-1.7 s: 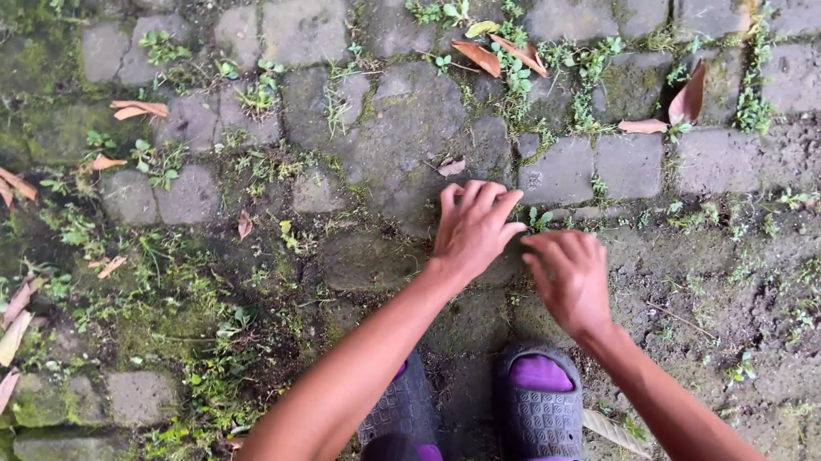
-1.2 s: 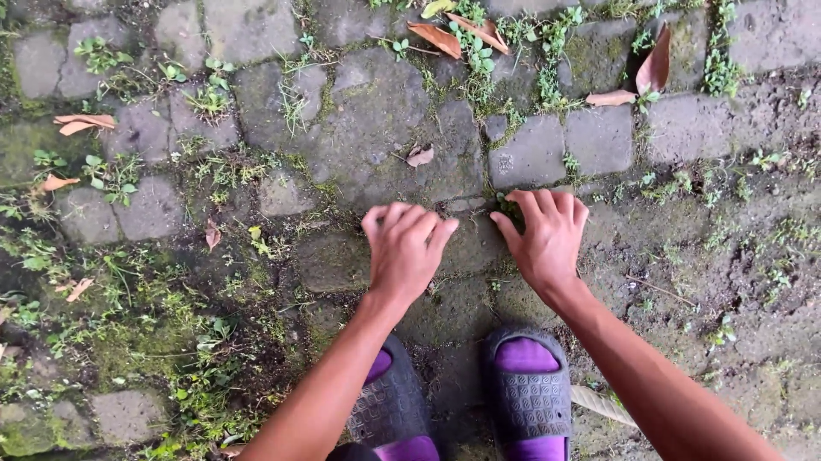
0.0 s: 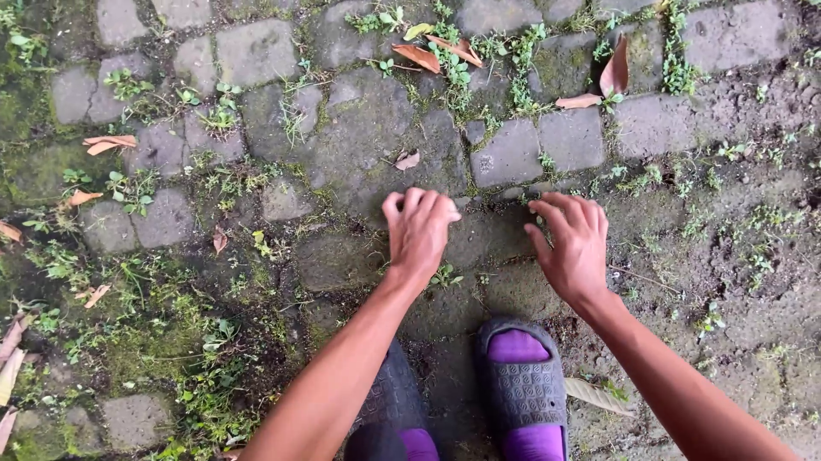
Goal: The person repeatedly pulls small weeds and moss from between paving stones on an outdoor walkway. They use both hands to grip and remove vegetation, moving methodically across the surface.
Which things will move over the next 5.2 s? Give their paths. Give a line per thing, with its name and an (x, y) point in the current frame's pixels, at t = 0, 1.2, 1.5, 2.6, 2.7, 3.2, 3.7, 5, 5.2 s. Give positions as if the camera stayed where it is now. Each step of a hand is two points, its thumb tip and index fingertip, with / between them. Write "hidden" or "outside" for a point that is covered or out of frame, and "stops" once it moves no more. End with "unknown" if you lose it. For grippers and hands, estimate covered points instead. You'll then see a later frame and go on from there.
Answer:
long-stemmed green weed: (541, 225) (544, 220) (488, 267) stops
left hand: (457, 214)/(451, 219) (544, 223)/(550, 206) (540, 234)/(533, 230) (554, 220)/(529, 219) (541, 227)/(517, 227) (549, 169)/(545, 154) (551, 223)/(525, 226) (540, 220)/(530, 216) (506, 208)/(505, 205)
right hand: (528, 227)/(534, 206) (572, 268)/(570, 261) (589, 248)/(589, 238) (563, 202)/(581, 181) (555, 191)/(574, 166) (537, 202)/(548, 206) (587, 188)/(604, 175) (597, 222)/(617, 192) (551, 238)/(564, 205)

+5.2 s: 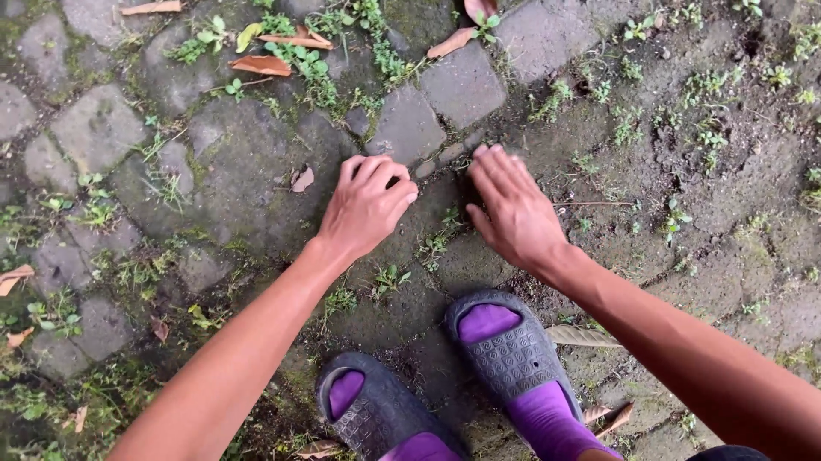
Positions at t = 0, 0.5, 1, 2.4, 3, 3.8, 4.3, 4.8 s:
left hand: (412, 194)/(410, 192) (490, 147)/(489, 143) (448, 168)/(431, 169) (447, 250)/(441, 243) (483, 232)/(471, 225) (331, 339)/(339, 331) (264, 365)/(269, 348) (213, 209)/(219, 202)
right hand: (469, 209)/(472, 168) (501, 232)/(489, 225) (480, 197)/(486, 159) (503, 226)/(510, 219) (497, 261)/(497, 240) (308, 129)/(311, 70) (289, 261)/(265, 240) (262, 187)/(253, 163)

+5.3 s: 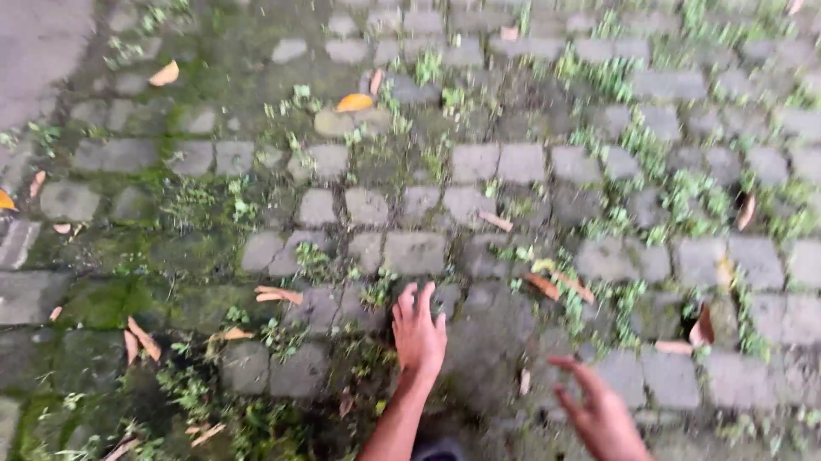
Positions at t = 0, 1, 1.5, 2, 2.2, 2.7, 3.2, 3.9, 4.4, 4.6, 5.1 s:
left hand: (442, 318)/(431, 288) (400, 331)/(402, 331) (442, 282)/(441, 285) (442, 339)/(430, 313) (437, 322)/(429, 322) (376, 339)/(369, 331) (341, 344)/(348, 337) (390, 292)/(378, 274) (346, 294)/(343, 284) (398, 291)/(392, 280) (453, 275)/(450, 260)
right hand: (557, 390)/(552, 365) (510, 364)/(498, 346) (501, 339)/(485, 323) (455, 294)/(452, 266) (452, 287)/(452, 278) (461, 284)/(459, 279) (454, 298)/(453, 298) (495, 311)/(495, 282) (509, 300)/(509, 276) (541, 299)/(542, 275) (543, 308)/(542, 294)

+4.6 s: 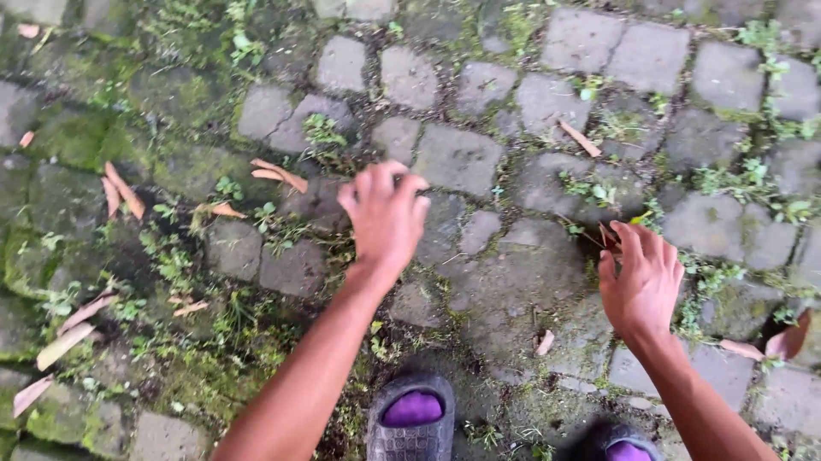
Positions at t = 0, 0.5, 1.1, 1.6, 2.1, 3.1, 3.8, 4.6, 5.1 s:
broad orange-brown dry leaf: (605, 237) (605, 237) (600, 243) (584, 285) (519, 355) stops
leafy green weed clump: hidden hidden hidden (694, 311) (694, 311) (694, 311) (660, 295) (595, 336) (562, 357)
left hand: (426, 201)/(422, 185) (501, 194)/(503, 174) (458, 236)/(462, 244) (474, 308)/(474, 305) (528, 306)/(530, 303) (572, 313)/(583, 300) (596, 324)/(606, 317) (633, 288)/(639, 289) (511, 326)/(524, 312)
right hand: (606, 253)/(619, 222) (602, 262)/(606, 245) (602, 263)/(606, 246) (607, 302)/(592, 278) (623, 275)/(630, 257) (589, 348)/(579, 338) (633, 268)/(648, 276) (655, 346)/(653, 332) (617, 318)/(644, 293)

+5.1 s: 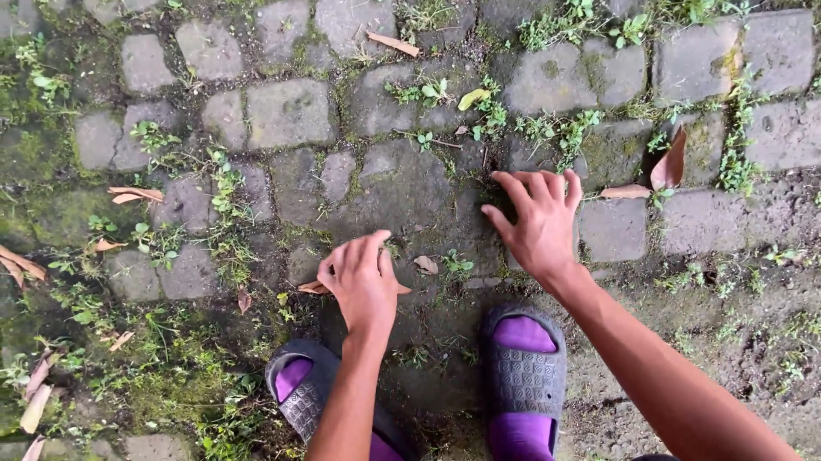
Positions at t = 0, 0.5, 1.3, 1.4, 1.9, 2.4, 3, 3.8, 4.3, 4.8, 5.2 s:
small yellow-green leaf: (473, 97) (473, 97) (473, 97) (473, 97) (473, 97) (468, 109) (454, 196) (454, 196) (454, 196) (459, 238) (415, 249)
left hand: (384, 254)/(388, 237) (440, 171)/(435, 145) (468, 169)/(457, 180) (444, 148)/(443, 152) (455, 113)/(454, 112) (412, 85)/(406, 58) (455, 129)/(464, 115) (517, 127)/(496, 139) (483, 97)/(488, 95) (443, 252)/(457, 244) (458, 179)/(468, 164)
right hand: (486, 209)/(497, 175) (476, 205)/(483, 211) (477, 128)/(491, 111) (481, 124)/(489, 117) (481, 123)/(494, 103) (478, 96)/(494, 97) (458, 198)/(467, 194) (521, 144)/(538, 107) (525, 128)/(531, 122) (518, 173)/(515, 186) (434, 292)/(420, 286)

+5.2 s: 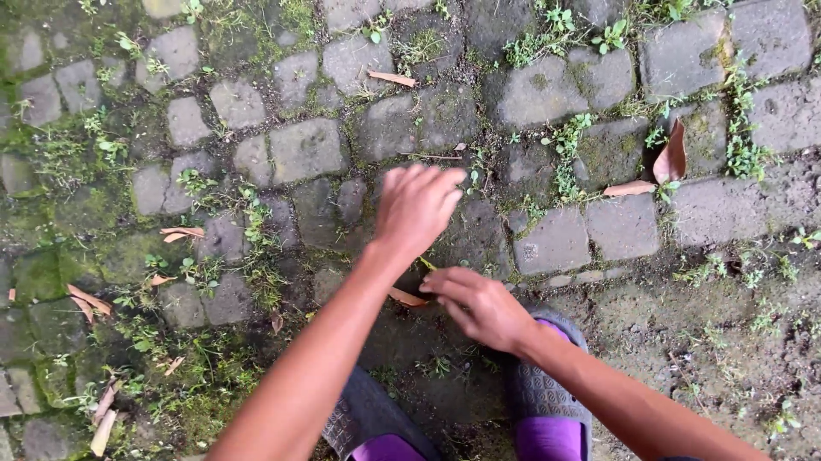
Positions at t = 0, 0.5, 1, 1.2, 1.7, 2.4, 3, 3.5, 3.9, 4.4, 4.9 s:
left hand: (458, 194)/(466, 179) (505, 172)/(505, 180) (489, 161)/(476, 150) (479, 152)/(476, 154) (465, 209)/(461, 194) (401, 262)/(410, 250) (542, 225)/(544, 196) (502, 200)/(491, 219) (534, 228)/(533, 212) (496, 213)/(491, 215) (476, 253)/(475, 249)
right hand: (442, 301)/(429, 296) (542, 236)/(530, 224) (526, 210)/(530, 203) (529, 214)/(531, 204) (527, 221)/(540, 198) (543, 207)/(532, 207) (614, 312)/(607, 295) (707, 330)/(694, 316) (639, 312)/(624, 301) (637, 306)/(622, 295) (724, 365)/(689, 320)

